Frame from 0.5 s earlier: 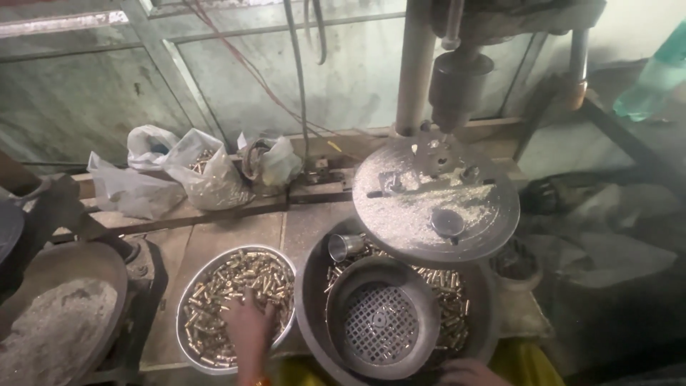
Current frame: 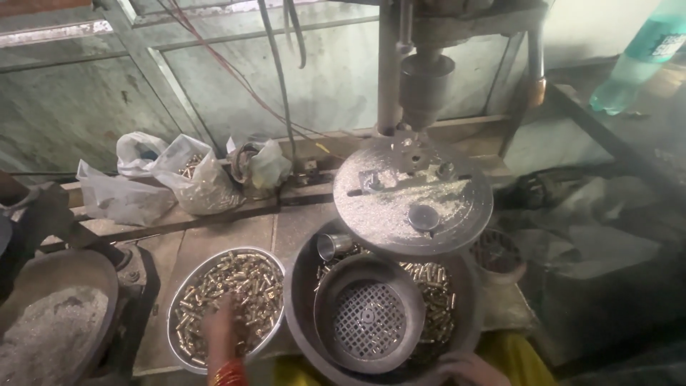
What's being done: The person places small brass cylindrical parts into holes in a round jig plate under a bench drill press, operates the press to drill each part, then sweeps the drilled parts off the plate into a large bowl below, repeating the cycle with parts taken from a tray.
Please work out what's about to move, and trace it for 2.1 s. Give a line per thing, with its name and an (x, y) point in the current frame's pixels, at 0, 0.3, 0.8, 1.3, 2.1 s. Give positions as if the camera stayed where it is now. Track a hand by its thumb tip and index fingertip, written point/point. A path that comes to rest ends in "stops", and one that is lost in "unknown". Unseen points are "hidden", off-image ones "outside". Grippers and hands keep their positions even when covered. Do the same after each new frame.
handful of small brass cylindrical parts: (225, 308) (252, 286) (354, 304) (382, 337) (382, 337)
left hand: (232, 294)/(232, 301) (270, 266)/(278, 274) (371, 302)/(365, 291) (264, 306)/(221, 295) (275, 306)/(253, 286)
right hand: (455, 382)/(440, 369) (451, 384)/(436, 372) (444, 384)/(431, 373) (441, 381)/(432, 373) outside/(434, 380)

